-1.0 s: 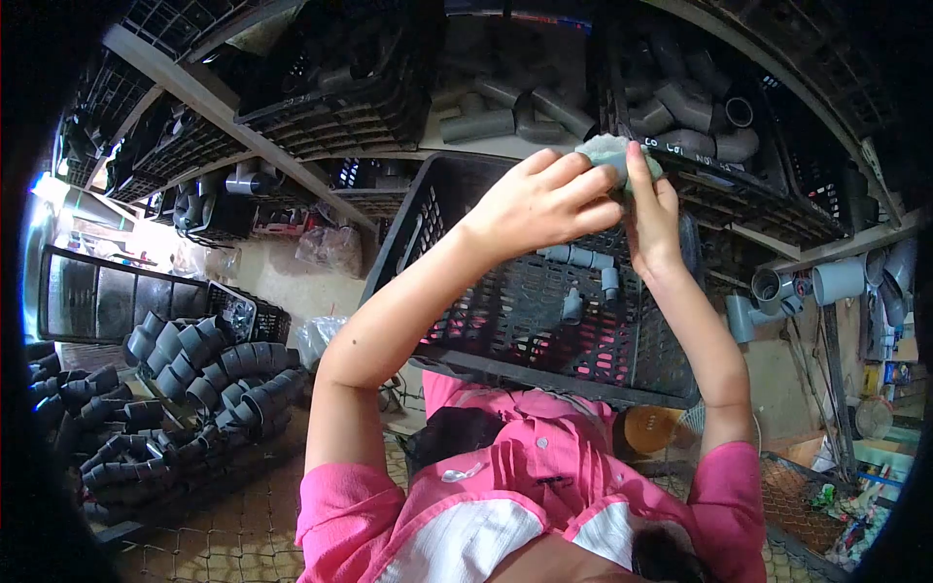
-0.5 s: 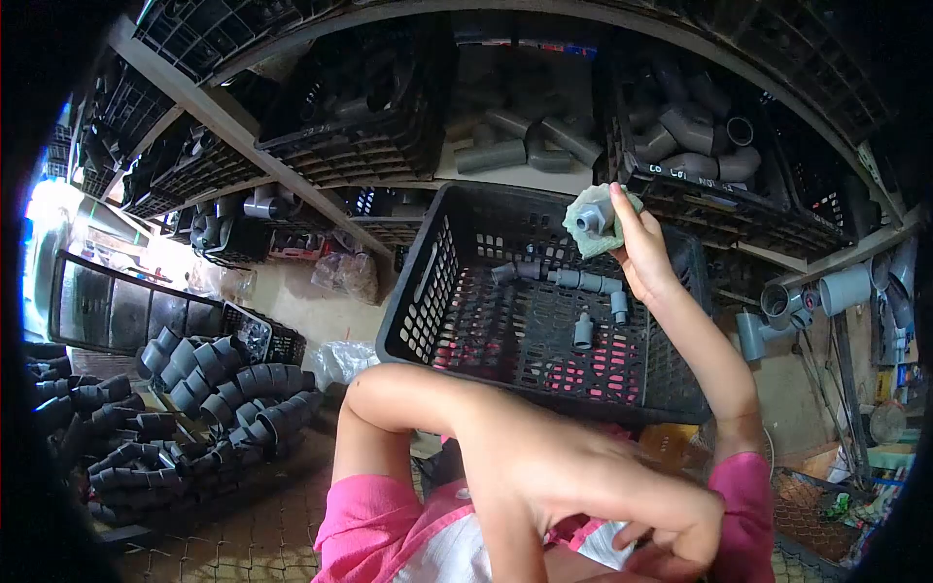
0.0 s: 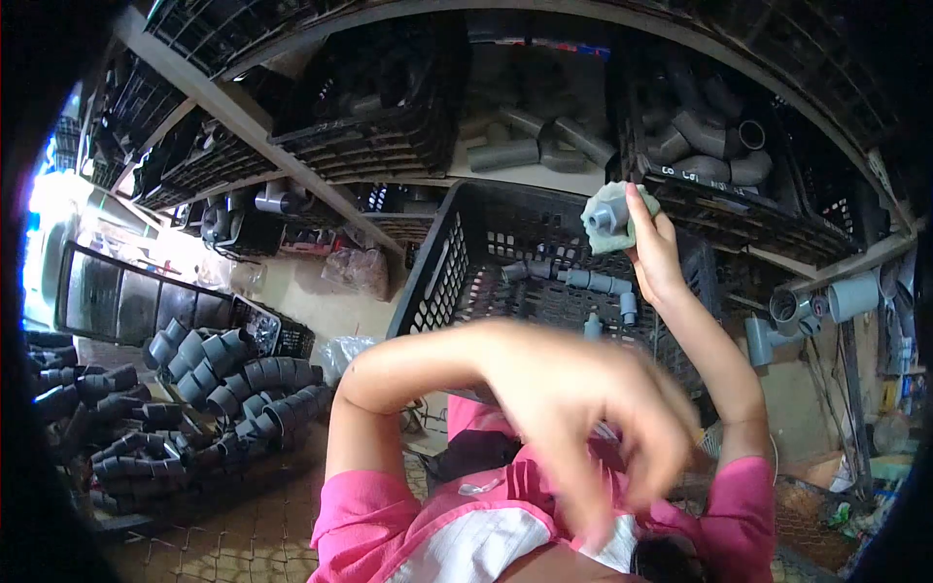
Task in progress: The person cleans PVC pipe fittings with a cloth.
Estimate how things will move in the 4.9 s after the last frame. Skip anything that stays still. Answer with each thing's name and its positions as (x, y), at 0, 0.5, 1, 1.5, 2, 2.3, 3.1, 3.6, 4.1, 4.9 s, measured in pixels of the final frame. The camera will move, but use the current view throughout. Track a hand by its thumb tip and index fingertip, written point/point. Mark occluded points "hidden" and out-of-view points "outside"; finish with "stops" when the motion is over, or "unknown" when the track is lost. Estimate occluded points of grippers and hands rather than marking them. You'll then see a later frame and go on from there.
green cleaning cloth: (615, 217) (637, 199) (619, 196) (610, 181) (613, 181) (618, 185) (625, 178) (622, 183) (622, 193) (602, 216)
gray PVC pipe fitting: (606, 217) (605, 188) (606, 183) (578, 163) (598, 181) (600, 181) (613, 181) hidden hidden hidden
left hand: (593, 518)/(630, 474) (597, 202)/(579, 205) (578, 177)/(566, 204) (550, 158)/(560, 183) (591, 198)/(568, 201) (590, 200)/(567, 201) (597, 222)/(586, 201) (579, 224)/(595, 213) (588, 231)/(591, 214) (494, 281)/(493, 266)
right hand: (633, 189)/(614, 194) (615, 193)/(620, 190) (642, 181)/(614, 186) (625, 198)/(609, 176) (615, 199)/(613, 185) (614, 199)/(610, 184) (635, 184)/(621, 181) (633, 186)/(616, 191) (622, 192)/(611, 194) (616, 194)/(601, 201)

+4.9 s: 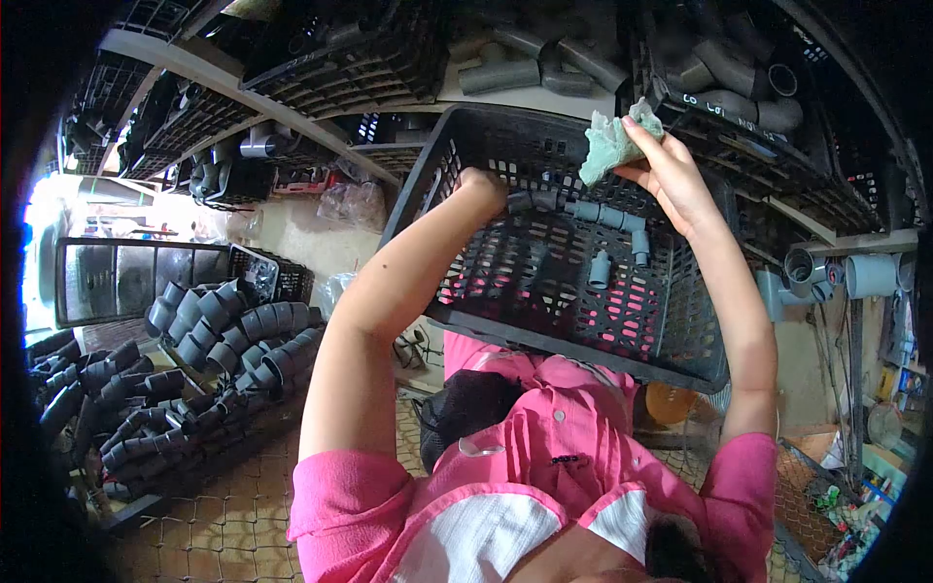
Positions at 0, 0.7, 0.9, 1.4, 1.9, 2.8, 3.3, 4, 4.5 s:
green cleaning cloth: (612, 143) (619, 134) (661, 104) (656, 115) (654, 118) (660, 112) (659, 114) (667, 100) (621, 127)
gray PVC pipe fitting: (518, 201) (556, 164) (578, 104) (601, 118) (600, 109) (603, 107) (602, 104) (593, 99) (583, 121)
left hand: (492, 211)/(491, 195) (544, 175)/(540, 150) (573, 128)/(559, 96) (603, 149)/(587, 103) (589, 140)/(592, 95) (594, 138)/(587, 91) (592, 127)/(599, 76) (585, 88)/(577, 68) (602, 104)/(597, 112)
right hand: (629, 118)/(611, 127) (641, 113)/(620, 117) (686, 99)/(659, 95) (643, 123)/(631, 104) (643, 121)/(629, 103) (643, 125)/(645, 103) (651, 120)/(639, 108) (667, 116)/(684, 80) (601, 158)/(615, 123)

